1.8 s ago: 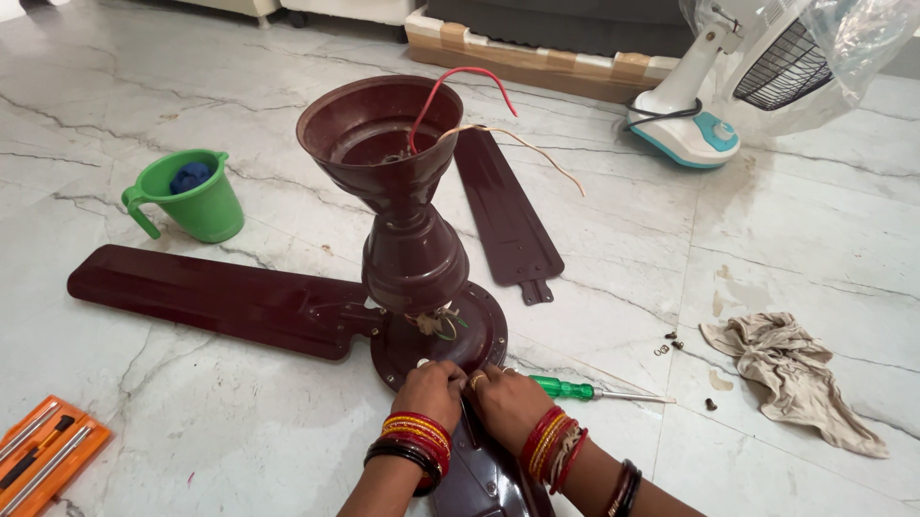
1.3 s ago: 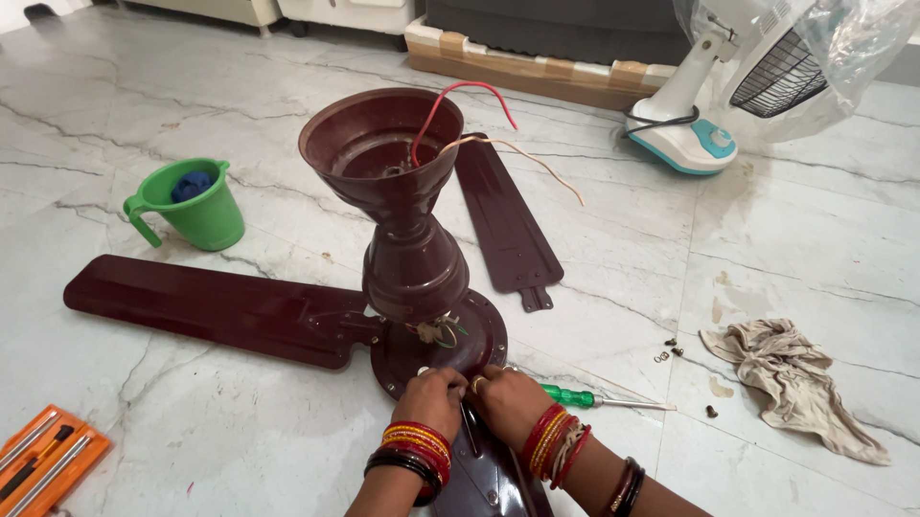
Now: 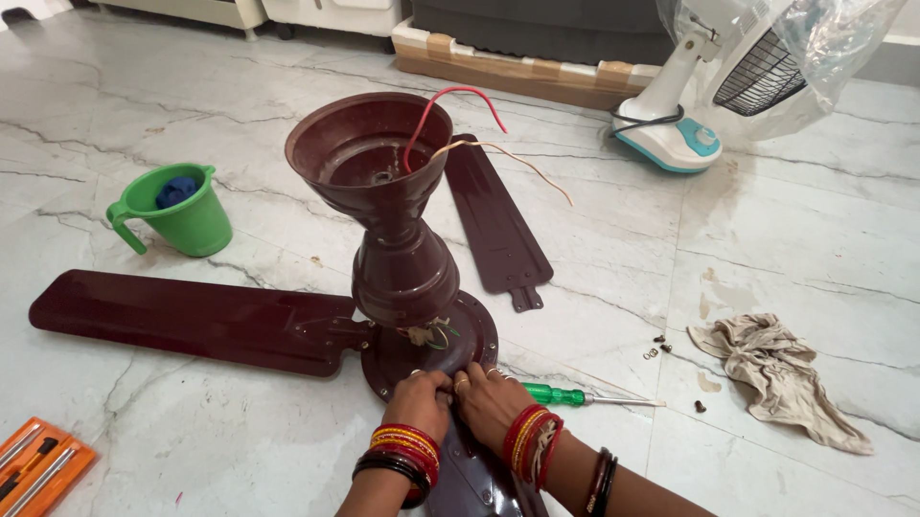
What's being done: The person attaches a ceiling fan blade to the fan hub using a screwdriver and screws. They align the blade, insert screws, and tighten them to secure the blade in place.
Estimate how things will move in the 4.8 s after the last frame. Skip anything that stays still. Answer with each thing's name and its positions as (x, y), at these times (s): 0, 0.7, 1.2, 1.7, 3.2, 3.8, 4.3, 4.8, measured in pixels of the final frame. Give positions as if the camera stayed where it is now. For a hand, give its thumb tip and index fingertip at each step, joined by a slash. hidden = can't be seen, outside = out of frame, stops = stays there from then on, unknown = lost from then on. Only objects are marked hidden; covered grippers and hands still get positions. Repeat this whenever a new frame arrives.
right hand: (463, 398)/(469, 387) (483, 395)/(471, 385) (473, 398)/(474, 391) (477, 400)/(477, 394) (468, 400)/(474, 394) (465, 399)/(477, 388) (470, 397)/(472, 391) (461, 397)/(472, 392)

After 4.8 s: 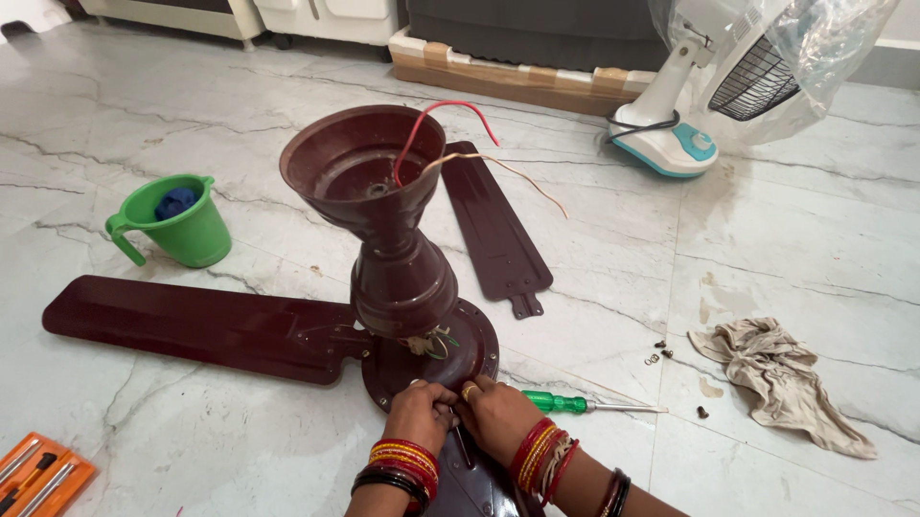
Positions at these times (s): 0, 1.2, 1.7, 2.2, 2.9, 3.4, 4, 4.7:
left hand: (445, 414)/(453, 401) (441, 414)/(452, 403) (442, 413)/(449, 399) (463, 402)/(459, 401) (464, 411)/(467, 398) (466, 409)/(459, 399) (463, 403)/(456, 399) (459, 402)/(452, 400)
right hand: (460, 406)/(471, 400) (465, 406)/(475, 399) (466, 409)/(475, 402) (475, 423)/(470, 388) stops

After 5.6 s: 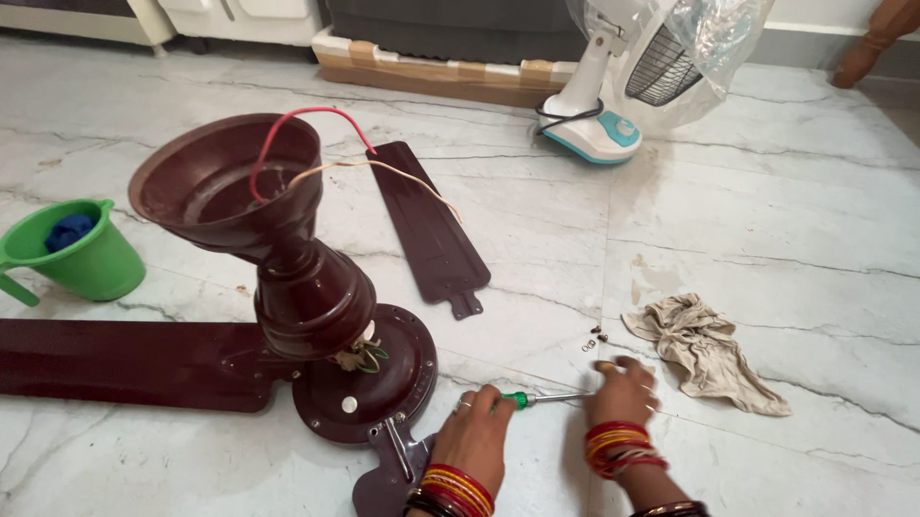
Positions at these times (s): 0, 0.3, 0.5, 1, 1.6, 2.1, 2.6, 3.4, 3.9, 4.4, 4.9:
maroon fan blade: (391, 485) (391, 485) (391, 485) (391, 485) (391, 485) (391, 485) (391, 485) (391, 485) (391, 485) (387, 508) (390, 506)
small dark screw: hidden hidden hidden hidden hidden (439, 390) (380, 404) (364, 419) hidden hidden hidden
small metal washer: (589, 345) (589, 345) (589, 345) hidden hidden (436, 390) (387, 399) hidden hidden hidden hidden
left hand: (490, 425)/(507, 400) (520, 428)/(539, 398) (529, 423)/(548, 390) (518, 423)/(525, 394) (502, 419)/(502, 390) (437, 391)/(434, 384) (379, 400)/(383, 395) (366, 411)/(368, 407) (362, 412)/(368, 415) (356, 426)/(366, 425) (360, 430)/(371, 427)
right hand: (599, 393)/(589, 371) (620, 382)/(612, 375) (608, 363)/(598, 351) (604, 354)/(605, 349) (581, 347)/(582, 349) (440, 388)/(434, 389) (412, 390)/(406, 383) (383, 417)/(380, 409) (377, 421)/(375, 413) (371, 426)/(368, 420) (381, 416)/(376, 420)

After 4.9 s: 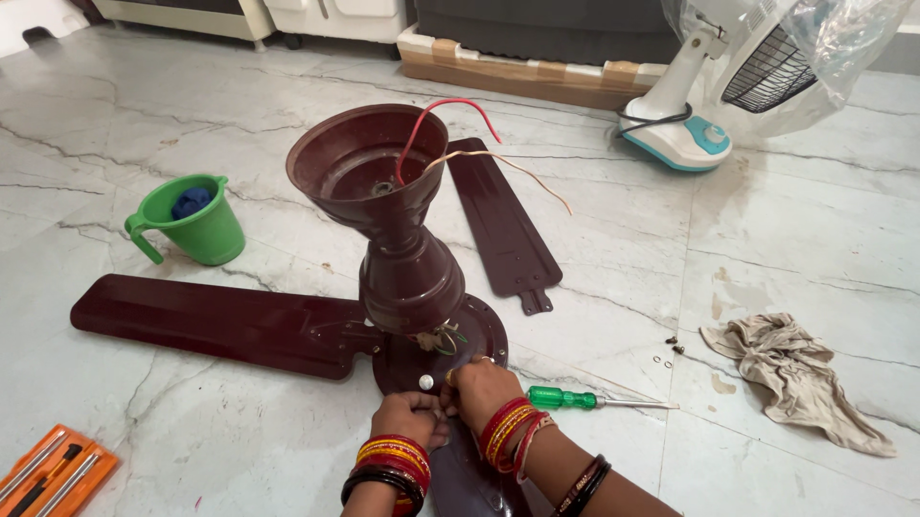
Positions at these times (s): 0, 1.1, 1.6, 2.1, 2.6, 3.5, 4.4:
maroon fan blade: (467, 481) (472, 484) (470, 484) (465, 440) (460, 429) outside outside
left hand: (436, 409)/(444, 408) (449, 412)/(444, 406) (445, 408)/(439, 400) (446, 406)/(441, 396) (443, 403)/(436, 393) (437, 417)/(433, 405) (448, 428)/(440, 403)
right hand: (457, 399)/(452, 402) (458, 439)/(453, 396) (459, 434)/(459, 384) (466, 430)/(462, 385) (464, 427)/(460, 377) (460, 436)/(456, 390) (459, 435)/(457, 395)

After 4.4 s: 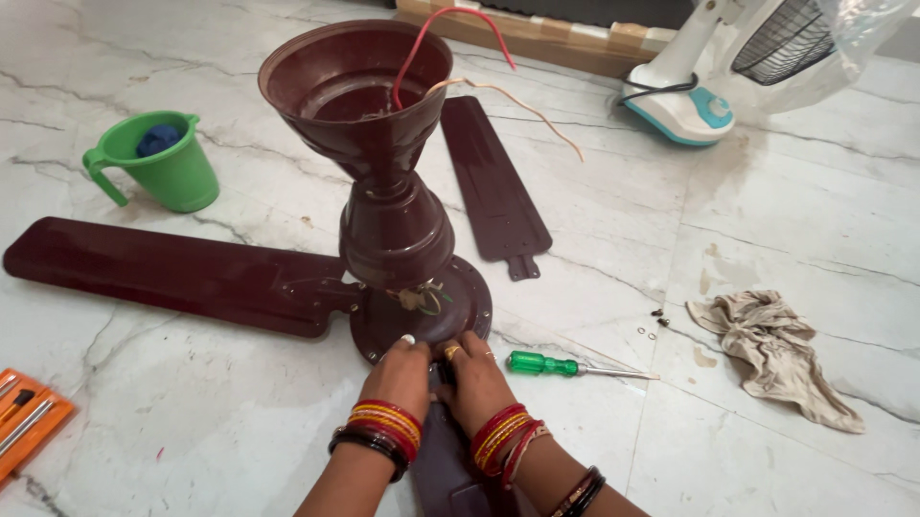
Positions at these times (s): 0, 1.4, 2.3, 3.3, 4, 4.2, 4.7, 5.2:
green-handled screwdriver: (578, 368) (578, 368) (578, 368) (578, 368) (578, 368) (578, 368) (574, 365) (536, 269)
maroon fan blade: (451, 471) (466, 448) (469, 447) (438, 447) (430, 433) (428, 437) (464, 422) (463, 419)
left hand: (427, 384)/(420, 360) (433, 367)/(419, 370) (440, 362)/(438, 345) (399, 355)/(405, 344) (397, 360)/(401, 352) (395, 361)/(402, 354) (407, 362)/(408, 356) (422, 347)/(424, 341)
right hand: (438, 392)/(437, 352) (463, 370)/(463, 365) (465, 365)/(461, 354) (428, 379)/(430, 369) (428, 383)/(431, 361) (426, 385)/(428, 358) (553, 375)/(537, 339) (539, 293)/(537, 262)

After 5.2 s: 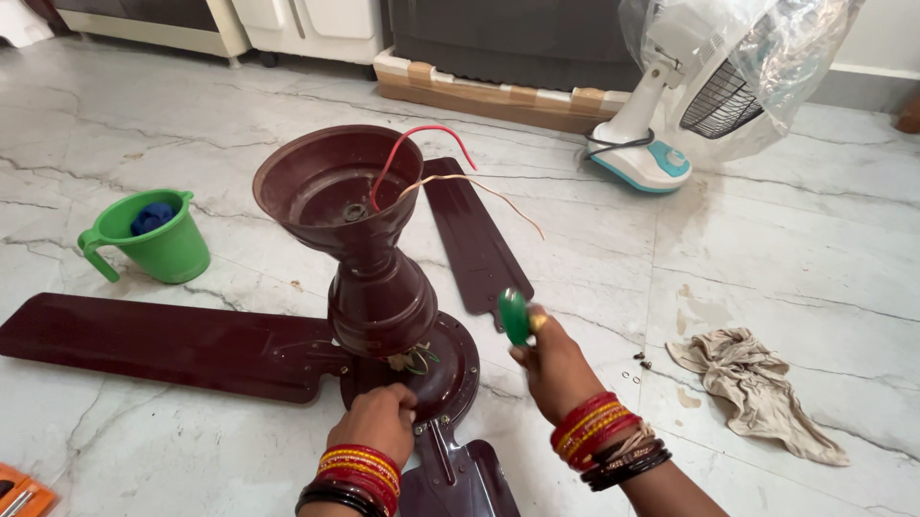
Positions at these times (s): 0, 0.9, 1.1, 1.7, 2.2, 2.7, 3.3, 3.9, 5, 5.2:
green-handled screwdriver: (517, 327) (448, 354) (445, 358) (444, 362) (434, 376) (437, 383) (449, 367) (434, 375) (437, 362) (461, 372)
left hand: (411, 413)/(413, 406) (440, 400)/(438, 386) (439, 400)/(438, 387) (444, 399)/(441, 383) (444, 400)/(437, 388) (437, 409)/(441, 399) (454, 410)/(442, 391) (443, 401)/(442, 396) (448, 401)/(446, 395) (452, 405)/(451, 397)
right hand: (521, 352)/(518, 322) (450, 359)/(451, 337) (446, 360)/(451, 344) (444, 366)/(449, 355) (446, 379)/(439, 365) (422, 401)/(431, 359) (432, 386)/(449, 332) (435, 381)/(404, 337) (423, 376)/(441, 339) (431, 366)/(467, 337)

